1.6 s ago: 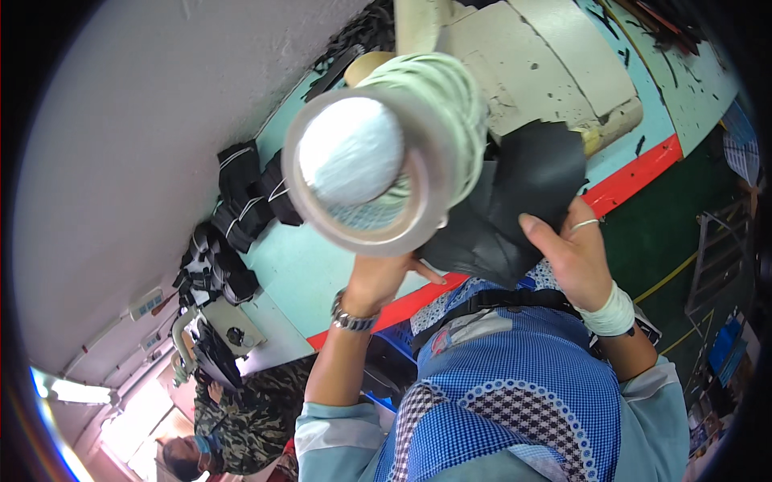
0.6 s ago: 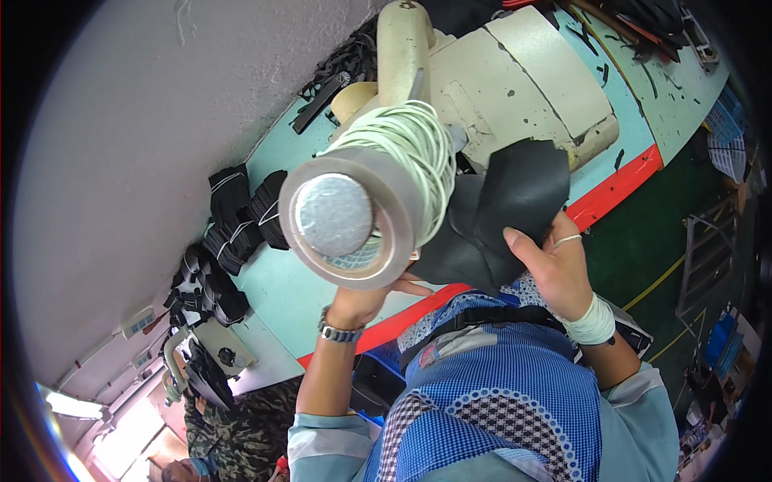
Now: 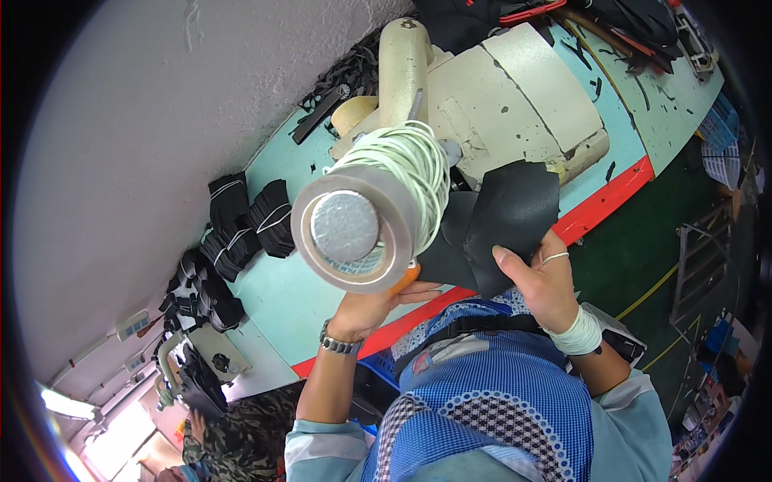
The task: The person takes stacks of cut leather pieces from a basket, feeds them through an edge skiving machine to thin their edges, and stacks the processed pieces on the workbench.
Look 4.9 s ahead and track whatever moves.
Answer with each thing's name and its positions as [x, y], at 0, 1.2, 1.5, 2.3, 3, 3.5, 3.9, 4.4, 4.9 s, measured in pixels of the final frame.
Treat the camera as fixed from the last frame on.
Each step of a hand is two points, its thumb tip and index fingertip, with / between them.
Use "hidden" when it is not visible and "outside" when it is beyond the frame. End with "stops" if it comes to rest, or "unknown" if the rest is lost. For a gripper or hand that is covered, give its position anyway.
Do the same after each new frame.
small stack of black leather pieces: [495, 229] [461, 368] [427, 371] [322, 359] [274, 330] [248, 331] stops
thick bundle of black leather pieces: hidden [230, 196] [230, 196] [230, 196] [230, 196] [230, 196] [225, 191] [215, 234] [327, 322]
left hand: [407, 258]/[420, 265] [466, 392]/[455, 353] [433, 387]/[414, 355] [313, 361]/[302, 348] [273, 336]/[267, 331] [260, 322]/[255, 321] [261, 200]/[215, 195] [213, 248]/[179, 241] [315, 323]/[314, 286]
right hand: [501, 250]/[501, 231] [481, 362]/[448, 341] [420, 348]/[400, 342] [318, 366]/[291, 331] outside outside [261, 426]/[250, 420] [262, 314]/[286, 270] [334, 353]/[320, 337]

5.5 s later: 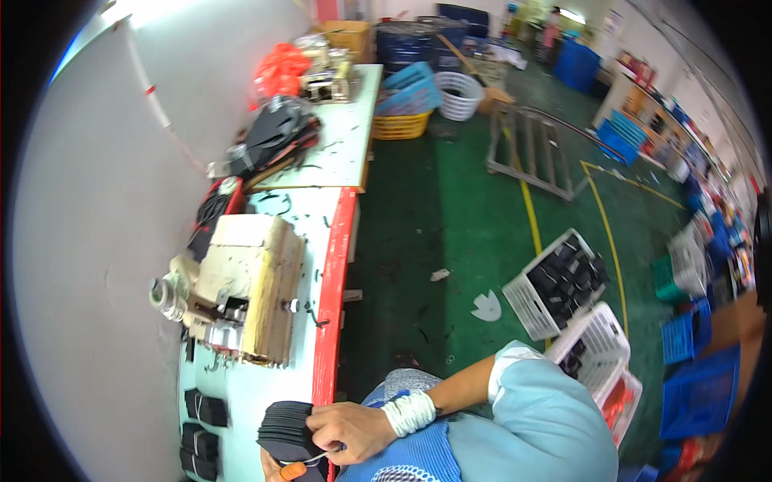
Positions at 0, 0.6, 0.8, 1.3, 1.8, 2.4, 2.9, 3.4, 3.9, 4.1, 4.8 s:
thick bundle of black leather pieces: [291, 434] [385, 422] [337, 442] [269, 460] [263, 468] outside stops
stack of black leather pieces: hidden hidden hidden hidden hidden outside [313, 481] outside outside outside outside
loose pile of black leather pieces: hidden hidden hidden hidden hidden hidden hidden hidden [296, 415] [298, 399] [299, 394]
left hand: [291, 467]/[297, 446] [410, 458]/[373, 415] [370, 467]/[338, 431] [283, 462]/[288, 454] [275, 460]/[297, 466] outside outside/[296, 470] [295, 481]/[293, 469] outside/[286, 479] outside/[281, 475] outside
right hand: [331, 455]/[340, 444] [351, 403]/[324, 401] [287, 425]/[231, 383] [303, 467]/[269, 411] [288, 445]/[292, 434] [280, 430]/[275, 422] outside/[310, 475] outside [291, 426]/[288, 427] [290, 408]/[279, 389] [296, 449]/[281, 423]

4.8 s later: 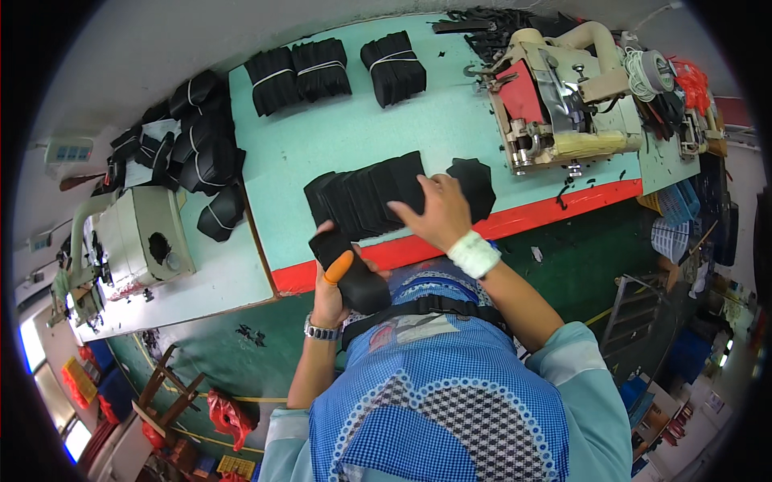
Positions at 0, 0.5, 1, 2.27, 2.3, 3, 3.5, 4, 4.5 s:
stack of black leather pieces: [351, 272] [357, 273] [354, 227] [360, 272] [356, 275] [362, 238] [382, 267] [390, 259] [427, 225]
loose pile of black leather pieces: [473, 188] [473, 188] [473, 188] [467, 186] [459, 181] [480, 193] [480, 193] [480, 193] [468, 192]
left hand: [341, 257]/[337, 230] [348, 248]/[349, 225] [366, 213]/[338, 186] [355, 252]/[348, 216] [346, 256]/[343, 225] [362, 228]/[340, 190] [382, 233]/[381, 214] [400, 252]/[393, 211] [433, 225]/[424, 181]
right hand: [396, 207]/[423, 175] [374, 209]/[403, 180] [392, 215]/[393, 198] [443, 189]/[456, 175] [434, 184]/[453, 166] [382, 240]/[379, 209] [391, 249]/[391, 263] [413, 256]/[412, 247] [482, 200]/[511, 173]

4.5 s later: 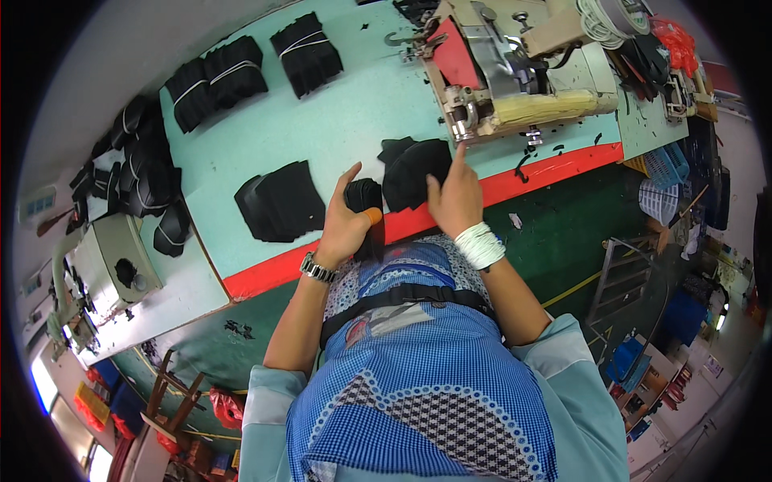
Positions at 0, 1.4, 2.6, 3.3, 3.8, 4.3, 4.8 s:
thick bundle of black leather pieces: [280, 201] [280, 201] [280, 201] [280, 201] [251, 187] hidden hidden
stack of black leather pieces: [365, 214] [254, 270] [292, 266] [259, 266] [248, 251] [284, 246] [284, 240]
loose pile of black leather pieces: [414, 172] [389, 164] [389, 164] [392, 158] stops
left hand: [371, 215]/[360, 167] [253, 254]/[239, 234] [285, 238]/[285, 213] [239, 249]/[253, 223] [243, 234]/[228, 222] [270, 221]/[277, 198] [277, 215]/[279, 190]
right hand: [430, 179]/[461, 146] [273, 228]/[288, 169] [292, 250]/[294, 259] [407, 152]/[420, 138] [278, 214]/[282, 188] [278, 240]/[285, 242] [291, 235]/[301, 238]

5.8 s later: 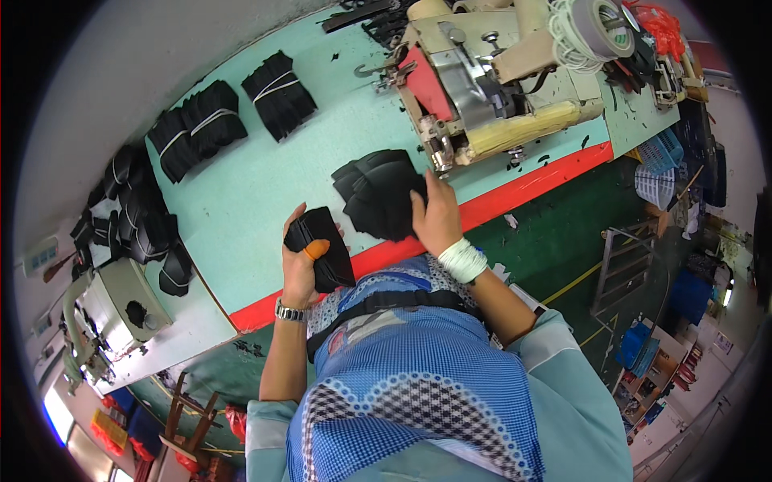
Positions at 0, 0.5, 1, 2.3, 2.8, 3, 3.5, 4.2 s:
stack of black leather pieces: [321, 248] [330, 254] [390, 238] [473, 167] [478, 164] stops
loose pile of black leather pieces: [379, 193] [354, 179] [354, 179] hidden hidden hidden hidden hidden
left hand: [321, 233]/[307, 204] [330, 255]/[282, 215] [391, 266]/[373, 191] [448, 152]/[438, 158] [446, 151]/[440, 152] [436, 154]/[430, 154] [438, 146]/[430, 150] [433, 158]/[421, 162]
right hand: [412, 195]/[430, 169] [354, 267]/[330, 252] [422, 242]/[375, 238] [507, 182]/[488, 184] [509, 180]/[491, 170] [507, 179]/[491, 170] [509, 182]/[496, 170] [509, 180]/[500, 170]

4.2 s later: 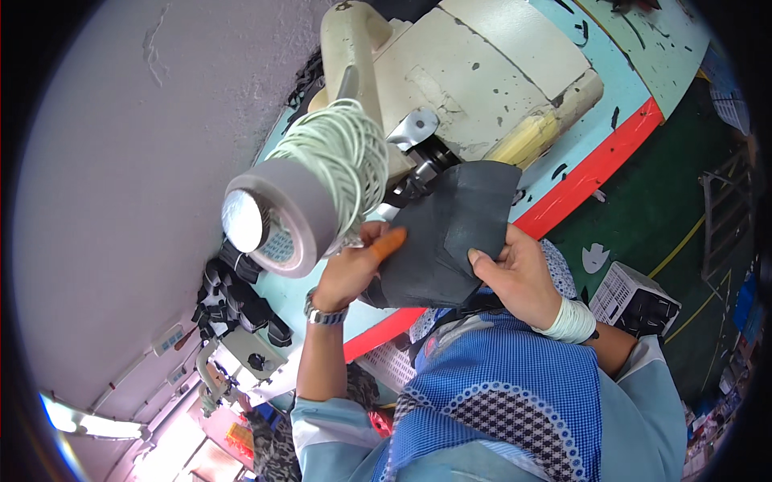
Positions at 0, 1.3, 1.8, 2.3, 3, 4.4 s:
stack of black leather pieces: [446, 236] [454, 232] [462, 233] [467, 232] [474, 223] [480, 324]
left hand: [401, 247]/[392, 254] [399, 246]/[400, 260] [395, 240]/[393, 256] [394, 230]/[400, 238] [393, 232]/[410, 245] [439, 323]/[461, 231]
right hand: [473, 255]/[470, 239] [472, 259]/[482, 224] [476, 265]/[488, 219] [477, 271]/[492, 225] [477, 271]/[493, 227] [497, 331]/[461, 309]

